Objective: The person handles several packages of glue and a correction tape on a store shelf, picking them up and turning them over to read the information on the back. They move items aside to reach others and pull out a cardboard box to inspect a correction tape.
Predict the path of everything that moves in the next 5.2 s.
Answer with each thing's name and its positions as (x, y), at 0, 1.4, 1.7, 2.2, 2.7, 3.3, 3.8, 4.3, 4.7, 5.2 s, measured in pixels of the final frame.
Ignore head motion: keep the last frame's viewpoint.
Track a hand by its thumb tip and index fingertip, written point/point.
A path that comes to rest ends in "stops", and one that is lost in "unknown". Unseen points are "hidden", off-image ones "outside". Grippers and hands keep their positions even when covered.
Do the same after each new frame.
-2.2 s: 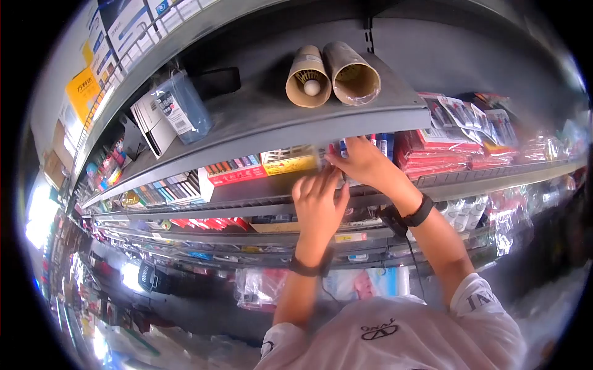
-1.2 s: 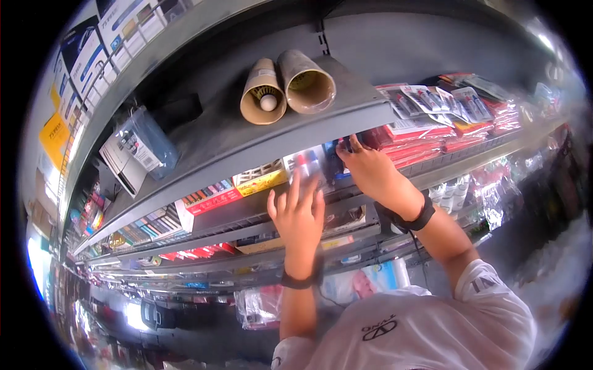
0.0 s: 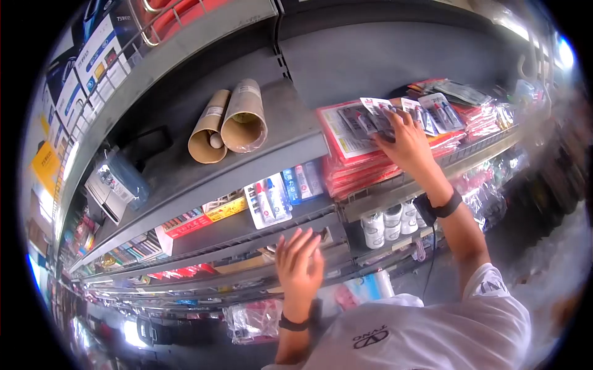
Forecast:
white two-tube glue blister pack: (381, 117) (362, 157) (359, 186) (356, 217) (333, 206) (341, 212) (346, 212) (342, 217) (336, 219) (329, 221)
white two-tube glue blister pack: (415, 116) (415, 116) (391, 129) (435, 144) (432, 168) (412, 179) (409, 186) (406, 188) stops
left hand: (313, 250)/(317, 239) (360, 188)/(371, 167) (347, 210)/(352, 200) (327, 231)/(323, 215) (337, 242)/(309, 213) (364, 260)/(306, 217) (371, 259)/(314, 217) (369, 263)/(308, 224) (366, 265)/(299, 226) (361, 267)/(347, 244)
right hand: (380, 134)/(389, 109) (406, 159)/(415, 124) (412, 159)/(404, 138) (456, 167)/(457, 162) (435, 201)/(431, 193) (424, 211)/(422, 197) (421, 218)/(421, 199) (420, 220)/(420, 199) stops

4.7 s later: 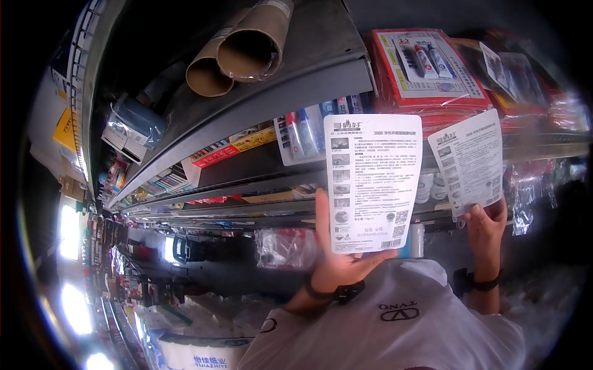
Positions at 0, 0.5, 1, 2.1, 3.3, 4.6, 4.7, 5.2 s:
white two-tube glue blister pack: (372, 183) (365, 181) (370, 177) (404, 190) (292, 139) hidden hidden hidden
white two-tube glue blister pack: (469, 163) (468, 164) (471, 158) (525, 201) (503, 195) (276, 144) (280, 141) (291, 140)
left hand: (395, 250)/(318, 189) (389, 250)/(380, 218) (371, 237)/(350, 191) (372, 205)/(357, 203) (292, 154)/(270, 132) (256, 159)/(257, 153) (257, 158)/(255, 152) (285, 153)/(266, 145)
right hand: (474, 207)/(480, 178) (474, 210)/(481, 179) (477, 207)/(484, 178) (497, 245)/(502, 246) (494, 231)/(499, 242) (308, 167)/(284, 163) (317, 165)/(291, 165) (300, 147)/(307, 126)

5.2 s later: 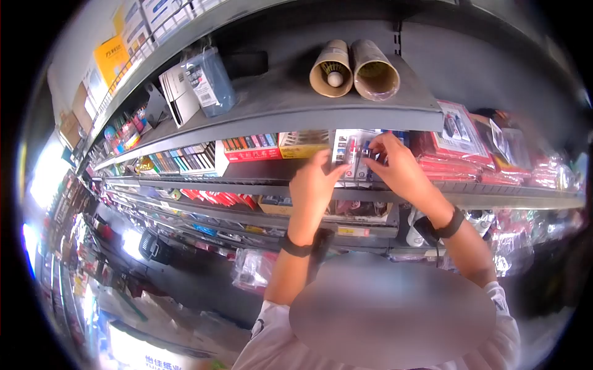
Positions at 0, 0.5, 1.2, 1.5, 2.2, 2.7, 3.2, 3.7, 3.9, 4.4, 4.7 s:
white two-tube glue blister pack: (355, 155) (347, 156) (342, 147) (345, 146) (346, 148) (350, 151) (354, 144) (354, 149) (354, 154) stops
white two-tube glue blister pack: (455, 127) (455, 127) (455, 127) (455, 127) (455, 127) (455, 127) (455, 127) (455, 127) (453, 126) (450, 149) (465, 174)
left hand: (346, 165)/(326, 154) (344, 154)/(332, 150) (347, 157)/(342, 144) (353, 152)/(340, 140) (354, 163)/(338, 144) (355, 161)/(335, 131) (377, 166)/(368, 149) (386, 176)/(380, 160) (396, 181)/(392, 168) (420, 215)/(425, 208) (428, 234)/(431, 228)
right hand: (366, 161)/(376, 147) (364, 163)/(372, 125) (369, 157)/(373, 144) (368, 147)/(371, 136) (366, 160)/(371, 135) (389, 158)/(389, 134) (395, 157)/(384, 138) (422, 157)/(424, 148) (451, 134)/(464, 118) (471, 174)/(473, 156) (485, 198)/(492, 185)

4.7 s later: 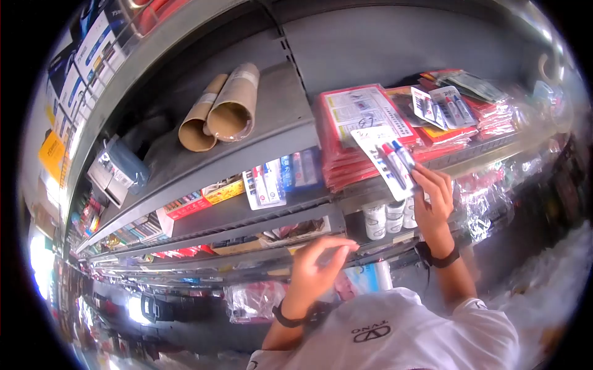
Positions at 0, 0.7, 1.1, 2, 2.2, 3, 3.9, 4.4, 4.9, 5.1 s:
white two-tube glue blister pack: (389, 162) (381, 212) (372, 214) (315, 240) (311, 240) (330, 218) (318, 214) (308, 216) (272, 221) (277, 215)
white two-tube glue blister pack: (428, 107) (428, 107) (428, 107) (428, 105) (442, 102) (456, 171) (395, 190) (396, 192) (410, 205) (421, 196)
left hand: (347, 250)/(349, 242) (369, 232)/(366, 223) (358, 245)/(354, 232) (297, 265)/(293, 251) (293, 264)/(290, 252) (322, 256)/(315, 226) (325, 258)/(302, 222) (321, 258)/(291, 222) (280, 254)/(273, 235) (283, 252)/(273, 232)
right hand: (417, 184)/(416, 171) (386, 242)/(381, 229) (375, 243)/(369, 233) (437, 129)/(439, 112) (451, 127)/(456, 108) (439, 203)/(438, 189) (398, 225)/(397, 211) (408, 220)/(409, 207) (429, 232)/(435, 233) (431, 230)/(433, 234)

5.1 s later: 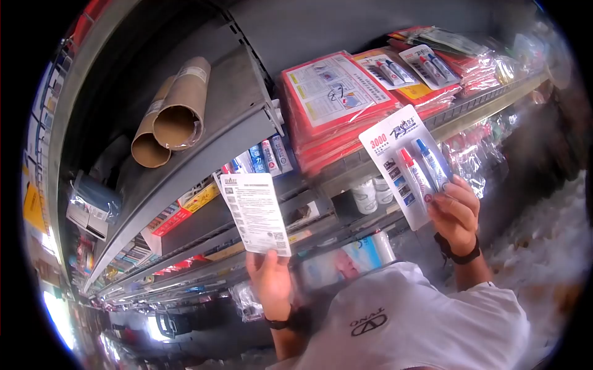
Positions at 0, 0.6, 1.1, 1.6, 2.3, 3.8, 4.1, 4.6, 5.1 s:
white two-tube glue blister pack: (256, 214) (286, 246) (254, 204) (265, 165) (249, 173) hidden hidden hidden hidden
white two-tube glue blister pack: (410, 166) (407, 166) (404, 168) (411, 171) (273, 195) (258, 170) (259, 167) (261, 160) (250, 172)
left hand: (270, 252)/(256, 232) (267, 274)/(259, 273) (246, 238)/(243, 228) (284, 181)/(280, 163) (278, 228)/(263, 219) (242, 195)/(222, 180) (242, 196)/(221, 179) (238, 197)/(218, 178) (239, 196)/(213, 177)
right hand: (427, 205)/(430, 210) (438, 184)/(436, 186) (435, 183)/(434, 186) (442, 194)/(441, 192) (320, 202)/(303, 201) (282, 181)/(271, 158) (284, 179)/(266, 147) (277, 167)/(257, 137) (263, 176)/(247, 151)

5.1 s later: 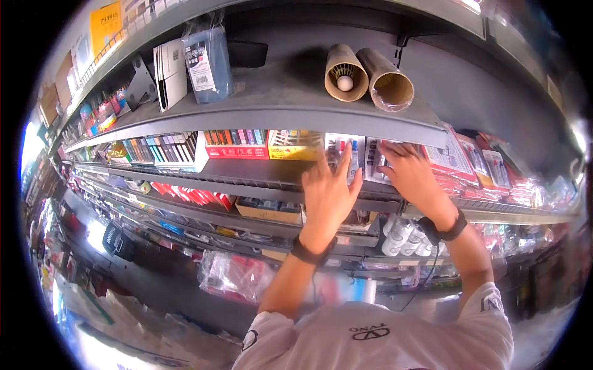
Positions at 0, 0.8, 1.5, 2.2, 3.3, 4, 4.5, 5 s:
left hand: (356, 171)/(350, 142) (353, 171)/(332, 141) (354, 173)/(334, 142) (353, 173)/(336, 143) (356, 172)/(334, 142) (356, 173)/(337, 143) (411, 180)/(409, 168) (415, 185)/(405, 166)
right hand: (383, 170)/(384, 145) (364, 169)/(369, 145) (363, 172)/(370, 146) (382, 158)/(381, 131) (372, 174)/(367, 147) (409, 210)/(408, 196) (484, 225)/(486, 216) (500, 191)/(514, 176)

